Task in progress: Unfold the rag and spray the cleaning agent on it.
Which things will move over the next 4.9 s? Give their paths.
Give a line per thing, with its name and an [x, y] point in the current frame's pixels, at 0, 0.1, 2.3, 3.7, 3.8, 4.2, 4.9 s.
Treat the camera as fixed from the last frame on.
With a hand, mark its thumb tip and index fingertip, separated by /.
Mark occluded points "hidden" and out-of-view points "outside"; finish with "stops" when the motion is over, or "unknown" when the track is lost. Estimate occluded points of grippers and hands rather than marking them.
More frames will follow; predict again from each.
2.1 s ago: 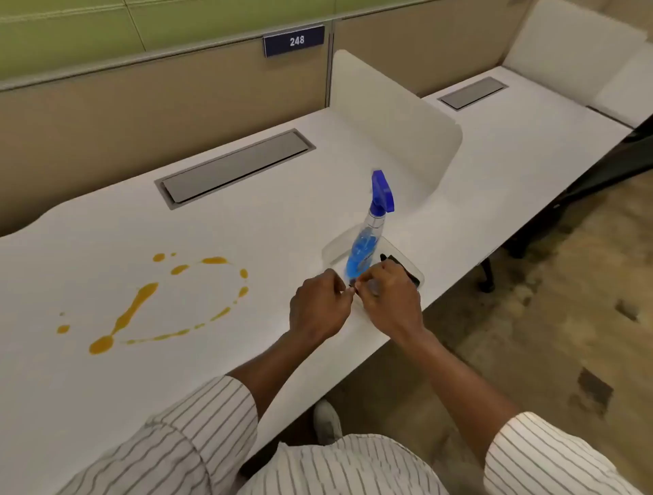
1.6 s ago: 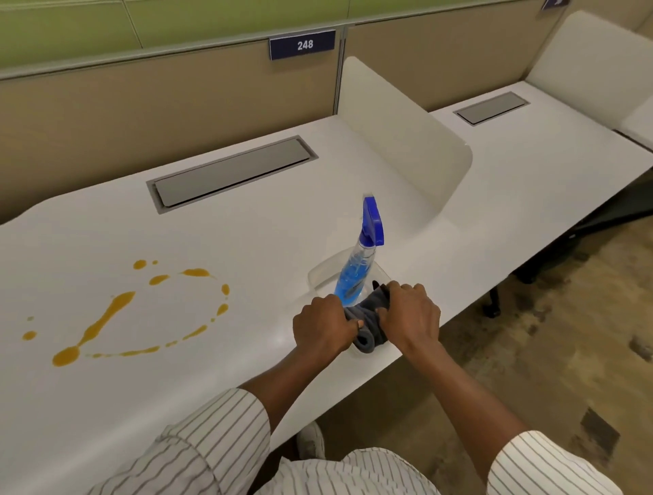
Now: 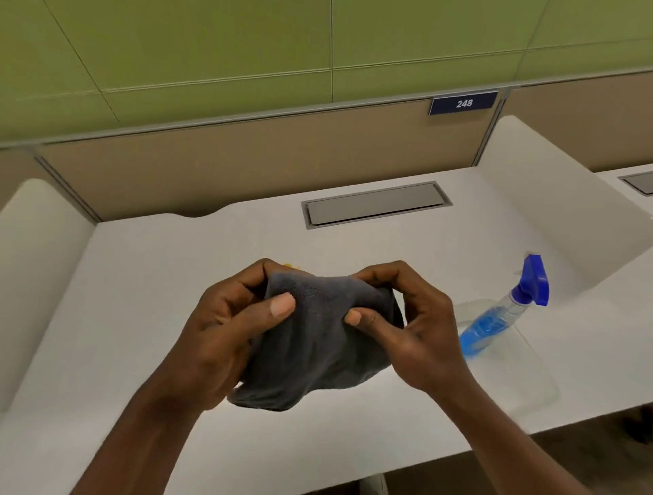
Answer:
dark gray rag: [314, 337] [289, 342] [299, 347] [233, 339] [228, 338] [208, 344] [238, 342]
blue spray bottle: [502, 312] [502, 312] [502, 312] [361, 349] [340, 359] [335, 349] [343, 339]
left hand: [283, 289]/[304, 290] [227, 273]/[261, 297] [285, 231]/[301, 288] [163, 249]/[209, 291] [159, 253]/[204, 293] [140, 246]/[221, 256] [173, 267]/[215, 300]
right hand: [351, 308]/[357, 280] [327, 296]/[334, 267] [508, 266]/[581, 254] [305, 328]/[307, 316] [278, 344]/[284, 332] [265, 317]/[296, 320] [270, 314]/[296, 308]

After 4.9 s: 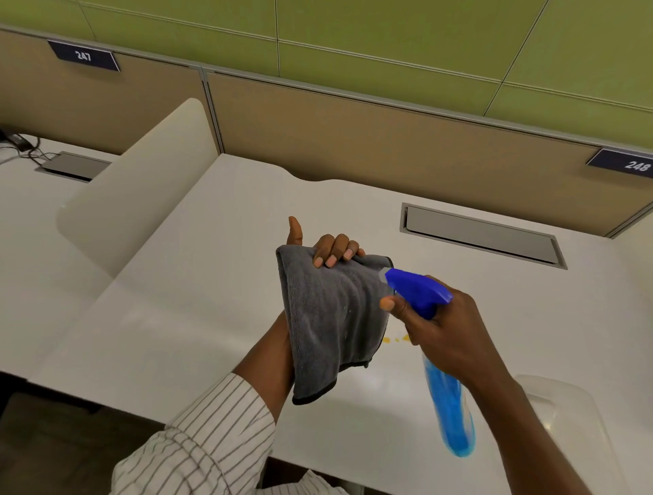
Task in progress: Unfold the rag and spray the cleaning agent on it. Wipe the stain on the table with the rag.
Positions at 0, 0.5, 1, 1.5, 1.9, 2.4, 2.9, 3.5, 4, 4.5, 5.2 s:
dark gray rag: [332, 312] [330, 314] [334, 320] [333, 318] [331, 317] [334, 327] [347, 345] [348, 355] [340, 356] [335, 366] [428, 372]
blue spray bottle: [439, 359] [430, 376] [455, 369] [449, 371] [451, 393] [465, 375] [524, 330] [512, 316] stops
left hand: [300, 220]/[330, 266] [304, 226]/[339, 270] [308, 232]/[339, 274] [309, 231]/[341, 273] [301, 225]/[329, 271] [316, 230]/[338, 277] [342, 243]/[357, 294] [333, 250]/[349, 303] [323, 253]/[343, 306] [331, 266]/[344, 308] [286, 353]/[277, 324]
right hand: [391, 305]/[405, 307] [364, 326]/[382, 321] [399, 306]/[414, 309] [395, 308]/[411, 308] [386, 335]/[407, 336] [459, 323]/[458, 311] [537, 298]/[538, 290] [519, 281]/[527, 276] [539, 317]/[552, 329] [370, 350]/[366, 339] [417, 391]/[432, 379]

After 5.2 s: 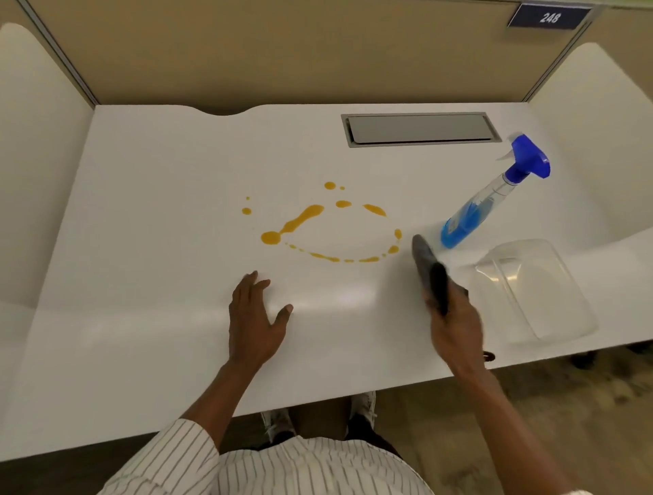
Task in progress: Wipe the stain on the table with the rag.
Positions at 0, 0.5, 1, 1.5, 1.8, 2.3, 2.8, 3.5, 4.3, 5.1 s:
dark gray rag: [432, 274] [397, 267] [367, 284] [373, 272] [370, 227] [341, 247] [345, 252] [374, 241] [375, 197] [341, 190]
right hand: [428, 293]/[435, 278] [366, 291]/[371, 258] [338, 315]/[340, 281] [350, 307]/[349, 274] [349, 255]/[346, 226] [326, 282]/[318, 252] [328, 284]/[323, 257] [364, 276]/[355, 247] [356, 220]/[354, 198] [323, 219]/[319, 198]

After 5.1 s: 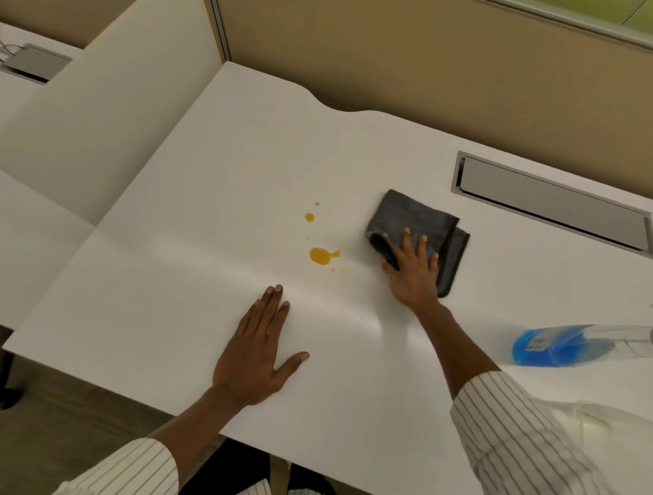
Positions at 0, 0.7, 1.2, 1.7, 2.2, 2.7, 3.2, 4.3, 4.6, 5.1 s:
dark gray rag: [417, 239] [368, 255] [372, 298] [360, 270] [346, 231] [311, 321] [348, 211] [414, 265] [300, 244] [426, 288]
left hand: [303, 350]/[284, 299] [303, 349]/[283, 298] [304, 349]/[283, 299] [303, 345]/[276, 298] [266, 342]/[240, 298] [253, 345]/[243, 296] [248, 345]/[241, 296] [231, 379]/[226, 328] [235, 380]/[230, 328] [233, 375]/[226, 325]
right hand: [383, 260]/[389, 236] [343, 284]/[342, 249] [349, 340]/[347, 298] [337, 305]/[333, 268] [320, 260]/[317, 228] [288, 362]/[276, 320] [320, 232]/[323, 206] [378, 281]/[391, 251] [276, 279]/[272, 243] [397, 316]/[405, 278]

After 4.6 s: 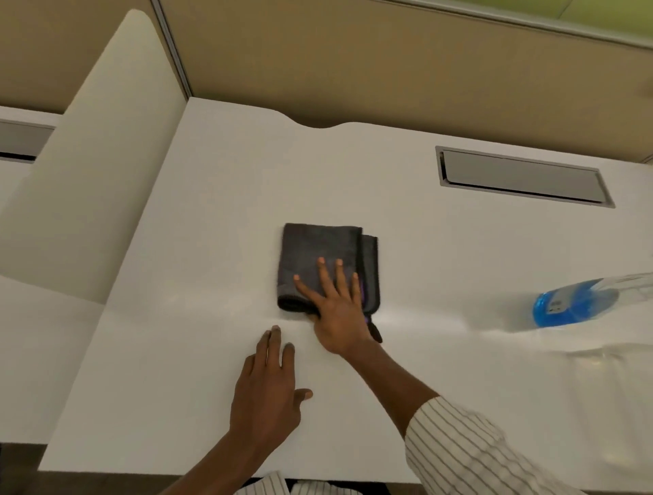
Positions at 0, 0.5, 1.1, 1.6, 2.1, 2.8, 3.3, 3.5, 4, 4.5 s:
dark gray rag: [328, 269] [453, 282] [305, 239] [443, 261] [330, 309] [346, 288] [455, 239] [414, 215] [297, 255] [453, 307]
left hand: [305, 422]/[281, 371] [301, 418]/[278, 369] [314, 387]/[290, 340] [313, 383]/[289, 336] [313, 399]/[287, 348] [315, 382]/[288, 333] stops
right hand: [312, 309]/[300, 275] [433, 314]/[431, 277] [321, 273]/[296, 249] [419, 291]/[421, 262] [340, 354]/[315, 320] [349, 332]/[325, 295] [435, 261]/[441, 232] [391, 239]/[384, 208] [315, 295]/[283, 277] [437, 347]/[430, 304]

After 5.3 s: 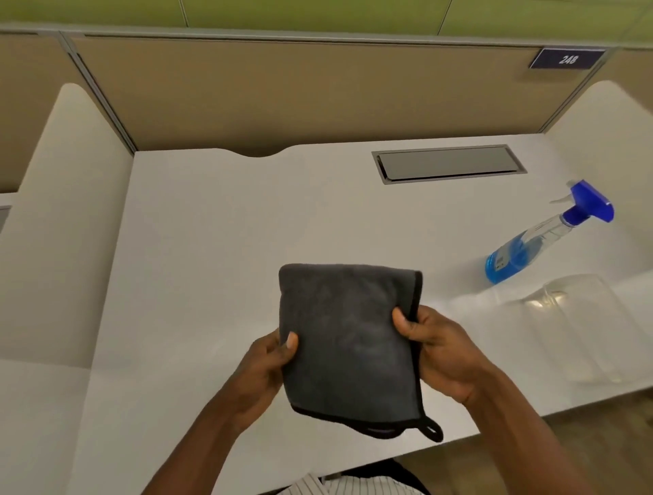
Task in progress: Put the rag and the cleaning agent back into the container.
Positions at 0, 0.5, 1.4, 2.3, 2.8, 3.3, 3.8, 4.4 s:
dark gray rag: [351, 347] [364, 346] [555, 345] [619, 341] [612, 345] [609, 347] [628, 353] [603, 351]
left hand: [298, 330]/[313, 328] [318, 342]/[323, 320] [483, 325]/[516, 333] [610, 340]/[578, 313] [604, 325]/[587, 310] [607, 342]/[594, 313] [615, 341]/[582, 316] [598, 339]/[555, 346]
right hand: [388, 309]/[370, 308] [404, 339]/[396, 310] [626, 327]/[597, 326] [644, 326]/outside [622, 349]/[632, 334] [617, 345]/[613, 347] [609, 275]/[616, 255] [551, 241]/[557, 217]

